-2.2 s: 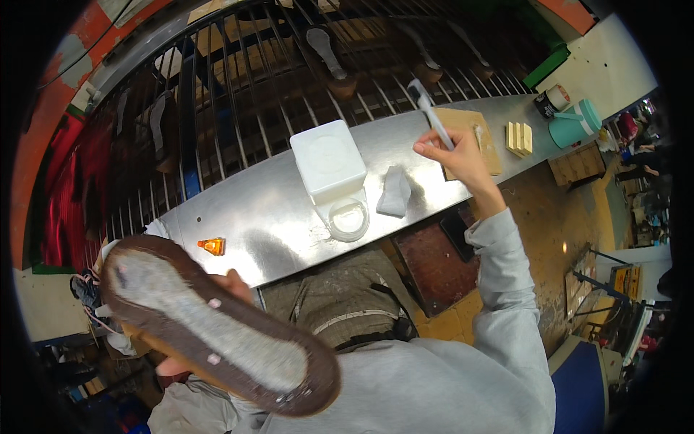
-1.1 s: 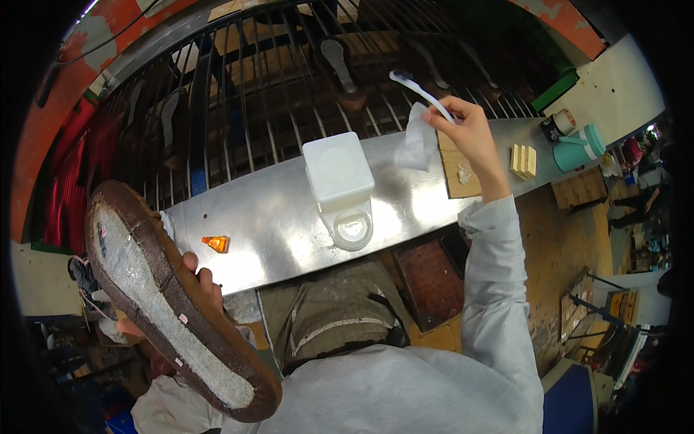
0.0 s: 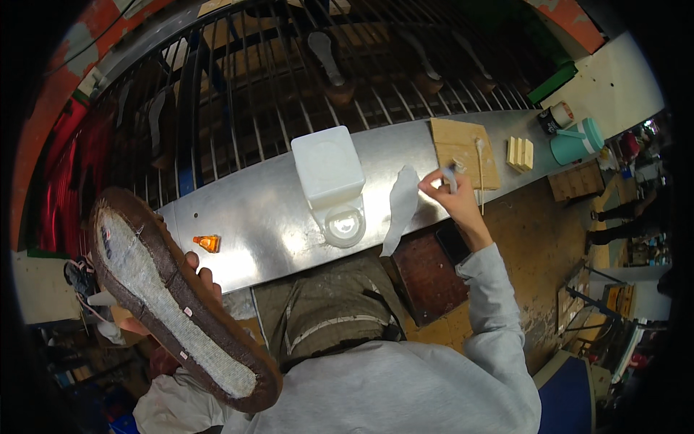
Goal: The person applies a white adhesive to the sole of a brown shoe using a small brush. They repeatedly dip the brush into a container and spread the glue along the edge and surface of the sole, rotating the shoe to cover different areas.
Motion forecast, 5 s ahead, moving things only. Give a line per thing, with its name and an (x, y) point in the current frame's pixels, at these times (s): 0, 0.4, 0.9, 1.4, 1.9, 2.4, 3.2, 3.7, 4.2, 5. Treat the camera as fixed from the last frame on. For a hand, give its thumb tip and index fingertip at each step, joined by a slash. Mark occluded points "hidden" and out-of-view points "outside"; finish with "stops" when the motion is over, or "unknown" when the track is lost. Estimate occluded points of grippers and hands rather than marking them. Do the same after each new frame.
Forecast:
brown suede shoe: (182, 302) (156, 290) (63, 336) (67, 357) (120, 328) (119, 324) (115, 331) (78, 325) (165, 284) (159, 292)
small white brush with black bristles: (450, 179) (427, 160) (333, 329) (192, 172) (218, 35) (275, 329) (279, 342) (328, 203) (372, 217) (275, 200)
white sole-shaped fabric piece: (401, 206) (390, 211) (263, 360) (97, 363) (127, 327) (160, 275) (162, 279) (194, 262) (162, 275) (123, 303)
left hand: (123, 331)/(164, 242) (119, 303)/(138, 239) (128, 260)/(152, 199) (165, 274)/(200, 203) (187, 280)/(231, 219) (173, 247)/(210, 207) (172, 248)/(209, 209) (183, 254)/(213, 223) (196, 277)/(237, 259) (178, 280)/(219, 231)
right hand: (421, 190)/(421, 183) (402, 187)/(409, 179) (305, 339)/(293, 327) (189, 244)/(175, 205) (194, 172)/(224, 89) (283, 312)/(252, 296) (285, 335)/(260, 325) (332, 272)/(334, 228) (381, 223)/(383, 210) (306, 198)/(301, 156)

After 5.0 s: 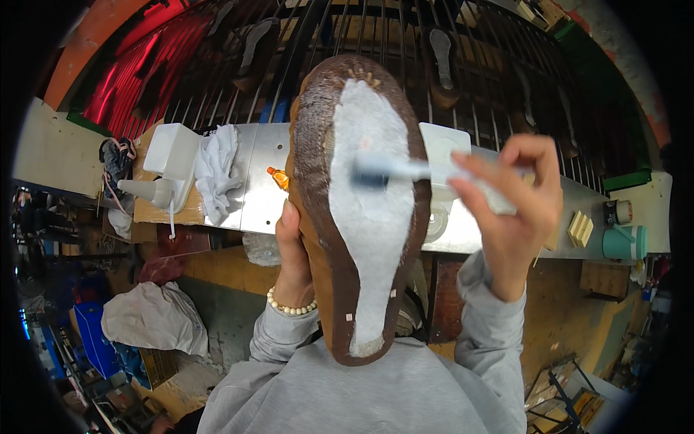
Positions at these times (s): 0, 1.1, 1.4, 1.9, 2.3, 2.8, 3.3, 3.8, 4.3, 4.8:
brown suede shoe: (360, 212) (346, 208) (336, 205) (317, 201) (306, 157) (339, 52) outside stops
small white brush with black bristles: (423, 171) (441, 210) (411, 220) (384, 269) (524, 194) (497, 202) (492, 206) (505, 204) (546, 208) (502, 174)
white sole-shaped fabric piece: (371, 206) (357, 196) (349, 176) (321, 173) (301, 129) (338, 37) outside stops
left hand: (265, 203)/(324, 172) (251, 219)/(303, 176) (248, 187)/(296, 149) (243, 164)/(290, 136) (292, 135)/(340, 135) (322, 54)/(335, 47) (312, 25)/(317, 48) (418, 33)/(417, 28) unknown
right hand: (450, 184)/(472, 147) (470, 203)/(488, 169) (438, 228)/(456, 187) (399, 270)/(406, 235) (523, 209)/(512, 220) (504, 215)/(499, 224) (499, 217)/(495, 226) (510, 217)/(501, 228) (528, 211)/(519, 215) (473, 181)/(469, 201)

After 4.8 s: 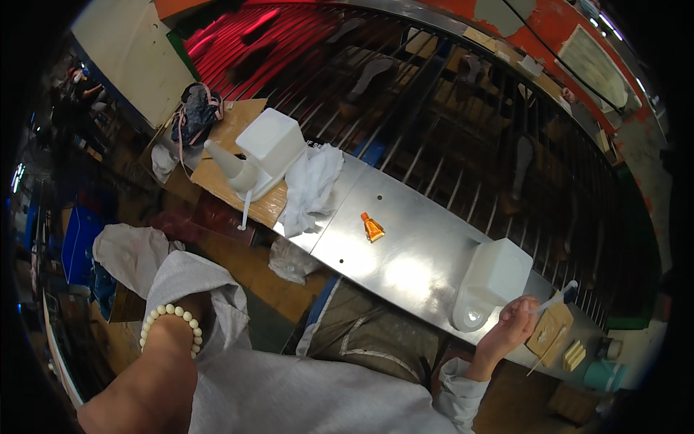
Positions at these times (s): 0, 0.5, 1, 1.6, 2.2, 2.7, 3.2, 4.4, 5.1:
small white brush with black bristles: (548, 303) (493, 299) (357, 167) (466, 274) (506, 356) (511, 393) (520, 360) (535, 375) (509, 381)
bunch of white fabric pieces: (311, 187) (311, 187) (319, 186) (376, 202) (396, 233) (537, 323) (510, 307) (528, 309) (528, 309)
white sole-shaped fabric piece: hidden hidden hidden hidden hidden (362, 210) (362, 210) (460, 183) (551, 321)
left hand: outside (320, 234)/(314, 215) (303, 182)/(301, 187) (388, 251)/(357, 180) (394, 308)/(417, 260) (565, 311)/(559, 312) (529, 287)/(518, 281) (422, 134)/(431, 135) (557, 288)/(549, 279)
right hand: (527, 301)/(516, 314) (474, 269)/(451, 286) (338, 177)/(329, 168) (430, 249)/(406, 236) (481, 332)/(467, 326) (508, 367)/(508, 348) (513, 343)/(511, 330) (524, 344)/(525, 335) (505, 342)/(512, 334)

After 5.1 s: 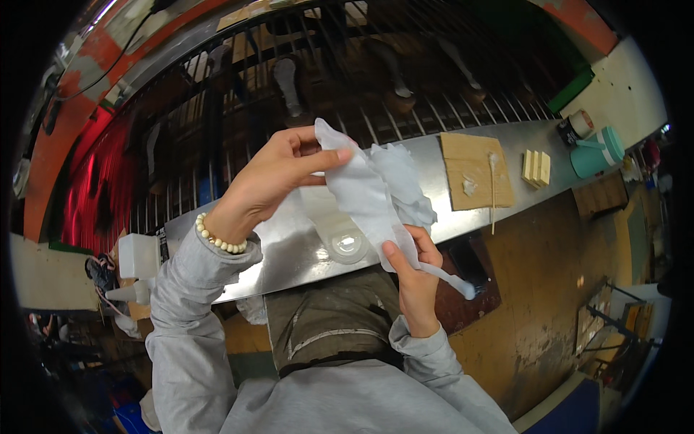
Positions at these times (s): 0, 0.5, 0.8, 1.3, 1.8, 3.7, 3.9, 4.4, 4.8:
small white brush with black bristles: (439, 273) (454, 213) (496, 249) (507, 221) (510, 228) (376, 240) (376, 237) (351, 232) (246, 307)
white sole-shaped fabric piece: (365, 195) (408, 196) (391, 184) stops
brown suede shoe: (288, 92) (288, 92) (288, 92) (284, 91) (275, 108) (166, 324) (168, 326) (212, 283) (209, 282)
left hand: (350, 155)/(349, 153) (396, 163)/(398, 143) (386, 118)/(380, 90) (317, 115)/(280, 83) (277, 99)/(278, 88) (134, 314)/(161, 281) (120, 366)/(138, 258) (187, 301)/(194, 241) (191, 297)/(208, 244)
right hand: (385, 245)/(394, 228) (423, 225)/(434, 219) (477, 236)/(477, 230) (484, 210)/(484, 210) (483, 220)/(483, 217) (385, 249)/(382, 242) (389, 246)/(388, 239) (360, 235)/(356, 214) (265, 294)/(228, 291)

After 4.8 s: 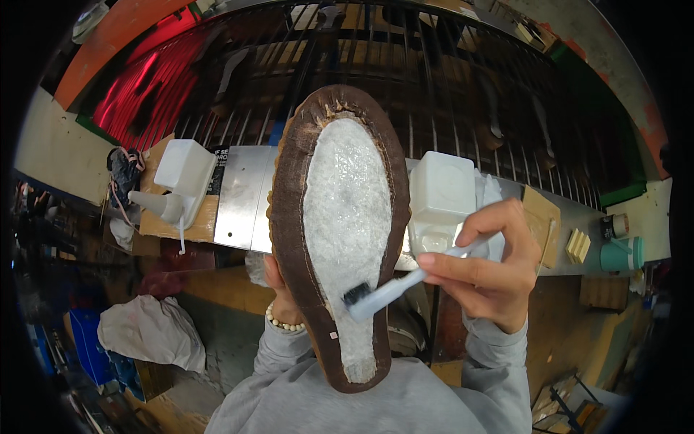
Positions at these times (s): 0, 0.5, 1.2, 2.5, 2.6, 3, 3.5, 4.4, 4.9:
small white brush with black bristles: (412, 278) (419, 318) (456, 248) (438, 240) (441, 225) (463, 185) (495, 190) (489, 240) (480, 276)
brown suede shoe: (340, 233) (324, 243) (267, 259) (354, 216) (364, 218) (385, 223) (403, 237) (403, 233) (398, 241)
left hand: (292, 242)/(316, 189) (261, 208)/(312, 183) (222, 256)/(308, 189) (367, 342)/(358, 199) (375, 347)/(368, 204) (378, 361)/(384, 234) (385, 370)/(392, 236) (382, 370)/(387, 209) (390, 365)/(386, 192)
right hand: (427, 270)/(418, 255) (428, 311)/(425, 304) (462, 258)/(466, 250) (423, 258)/(452, 211) (428, 246)/(462, 199) (458, 213)/(495, 169) (481, 209)/(513, 163) (471, 250)/(496, 195) (472, 285)/(489, 228)

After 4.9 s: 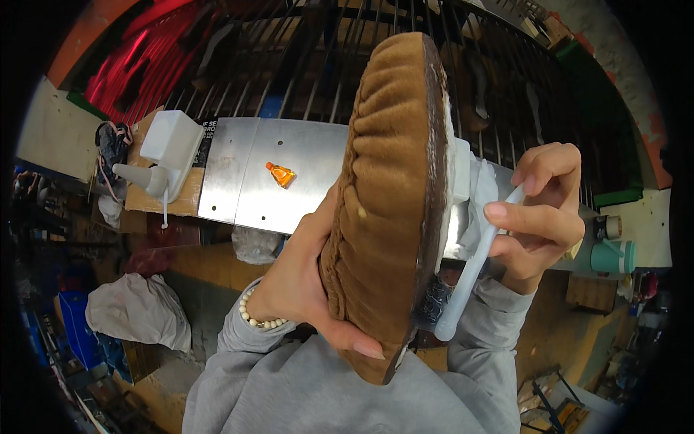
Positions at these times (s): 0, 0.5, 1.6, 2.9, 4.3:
small white brush with black bristles: (477, 260) (455, 281) (442, 270) (382, 274) (356, 273)
brown suede shoe: (388, 212) (361, 217) (306, 203) (317, 273) (351, 314)
left hand: (374, 352)/(378, 164) (350, 337)/(350, 165) (223, 193)/(291, 146) (277, 184)/(348, 186) (367, 274)/(404, 303)
right hand: (467, 269)/(489, 207) (452, 284)/(471, 231) (436, 283)/(453, 239) (389, 299)/(374, 234) (377, 284)/(350, 237)

